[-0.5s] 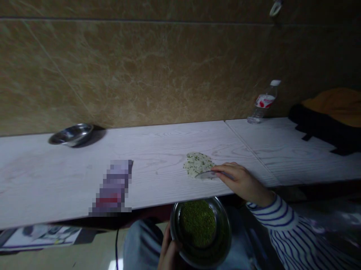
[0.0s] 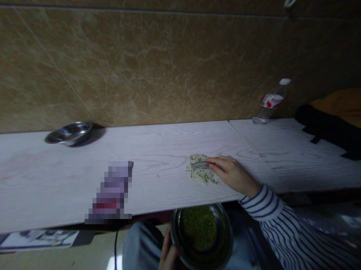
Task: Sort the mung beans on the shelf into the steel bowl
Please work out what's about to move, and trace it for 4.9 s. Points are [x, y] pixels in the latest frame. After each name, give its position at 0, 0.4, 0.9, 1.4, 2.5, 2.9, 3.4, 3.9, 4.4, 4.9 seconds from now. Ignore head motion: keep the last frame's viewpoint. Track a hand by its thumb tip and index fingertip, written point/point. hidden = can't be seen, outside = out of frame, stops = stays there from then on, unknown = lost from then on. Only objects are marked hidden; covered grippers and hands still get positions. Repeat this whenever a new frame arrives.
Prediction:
clear plastic scraper: [201, 165] [202, 163] [205, 161] [214, 149] [204, 161] [201, 164] [201, 172] [213, 178] [210, 186] [206, 177]
right hand: [211, 165]/[203, 161] [212, 163]/[205, 159] [215, 160]/[208, 157] [218, 148]/[215, 143] [212, 162]/[207, 157] [209, 166]/[203, 160] [208, 172]/[203, 165] [223, 181]/[216, 174] [221, 189]/[213, 182] [216, 177]/[209, 171]

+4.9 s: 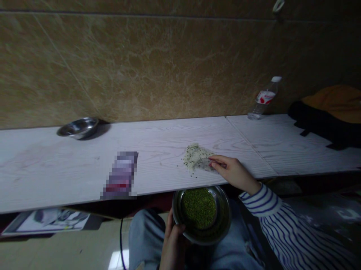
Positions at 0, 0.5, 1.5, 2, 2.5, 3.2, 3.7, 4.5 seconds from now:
steel bowl of mung beans: [201, 214] [200, 214] [198, 215] [197, 214] [192, 214] [195, 214] [197, 215] [199, 215]
clear plastic scraper: [204, 164] [203, 167] [199, 157] [190, 156] [174, 157] [185, 173] [197, 167] [200, 172]
pile of rice and mung beans: [198, 157] [199, 158] [195, 155] [191, 153] [191, 153] [191, 152] [195, 155] [200, 156]
left hand: [181, 222]/[175, 203] [180, 223]/[173, 203] [178, 223]/[171, 204] [177, 224]/[170, 205] [171, 227]/[165, 205] [175, 225]/[169, 204] [177, 225]/[171, 204] [179, 224]/[172, 203]
right hand: [212, 163]/[206, 159] [213, 167]/[206, 163] [207, 160]/[202, 153] [198, 156]/[193, 153] [180, 150]/[174, 153] [192, 165]/[186, 169] [206, 163]/[199, 163] [211, 172]/[202, 168]

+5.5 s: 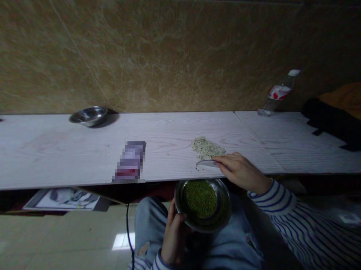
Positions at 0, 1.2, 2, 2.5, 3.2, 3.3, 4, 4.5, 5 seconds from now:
steel bowl of mung beans: [202, 204] [201, 203] [205, 205] [207, 206] [207, 204] [207, 205] [207, 205] [210, 205] [210, 205]
clear plastic scraper: [207, 163] [199, 177] [201, 163] [208, 147] [204, 148] [205, 151] [215, 159] [229, 162] [227, 165]
right hand: [219, 164]/[211, 160] [214, 177]/[204, 173] [211, 165]/[202, 160] [216, 147]/[209, 143] [214, 148]/[207, 144] [215, 150]/[207, 147] [227, 161]/[219, 156] [242, 164]/[234, 160] [240, 166]/[232, 162]

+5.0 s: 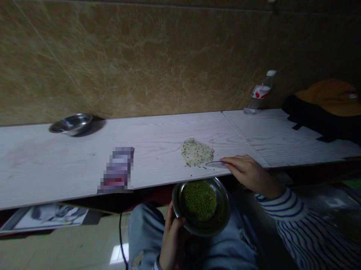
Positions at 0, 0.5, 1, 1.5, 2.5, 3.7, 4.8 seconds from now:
clear plastic scraper: [215, 164] [211, 166] [208, 165] [208, 168] [202, 171] [201, 160] [200, 168]
right hand: [227, 165]/[219, 161] [223, 166]/[215, 162] [219, 165]/[211, 161] [220, 167]/[211, 164] [214, 172]/[205, 167] [211, 161]/[204, 156] [211, 168]/[203, 163]

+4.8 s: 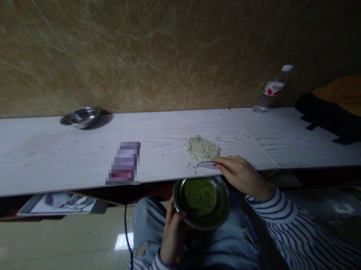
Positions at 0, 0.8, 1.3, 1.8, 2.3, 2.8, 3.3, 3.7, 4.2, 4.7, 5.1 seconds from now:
steel bowl of mung beans: [201, 202] [202, 202] [202, 202] [201, 202] [200, 202] [200, 202] [199, 202] [197, 202] [188, 204] [190, 209] [202, 213]
clear plastic scraper: [207, 165] [204, 166] [202, 169] [204, 168] [200, 168] [201, 162] [199, 161] [196, 162] [190, 169] [205, 174] [222, 169]
left hand: [183, 209]/[176, 191] [184, 209]/[178, 190] [183, 209]/[178, 190] [183, 209]/[176, 190] [182, 209]/[176, 191] [182, 209]/[176, 191] [181, 209]/[175, 191] [180, 209]/[172, 191] [171, 214]/[165, 195] [175, 222]/[167, 203] [184, 223]/[175, 201]
right hand: [218, 166]/[210, 161] [217, 167]/[208, 163] [215, 168]/[206, 164] [216, 168]/[208, 164] [212, 169]/[204, 164] [211, 164]/[204, 159] [209, 162]/[202, 156] [207, 163]/[199, 158] [202, 169]/[193, 165] [219, 175]/[210, 170] [237, 172]/[228, 165]

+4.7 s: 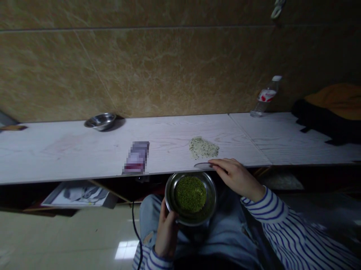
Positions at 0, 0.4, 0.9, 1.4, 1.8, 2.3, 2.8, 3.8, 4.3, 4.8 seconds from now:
steel bowl of mung beans: [191, 198] [202, 202] [201, 199] [198, 199] [200, 198] [199, 197] [201, 197] stops
clear plastic scraper: [204, 166] [219, 162] [211, 158] [206, 144] [201, 132] [196, 138] [196, 145] [206, 156] [206, 158] [205, 155]
left hand: [179, 207]/[172, 193] [186, 208]/[178, 192] [185, 203]/[180, 191] [181, 202]/[176, 192] [184, 200]/[177, 190] [182, 199]/[176, 189] [185, 204]/[177, 189] [186, 202]/[179, 188] stops
right hand: [215, 166]/[207, 163] [230, 164]/[223, 159] [220, 159]/[215, 155] [215, 146]/[211, 144] [206, 132]/[203, 131] [202, 137]/[198, 136] [204, 143]/[199, 143] [216, 155]/[209, 152] [215, 158]/[207, 155] [215, 155]/[208, 152]

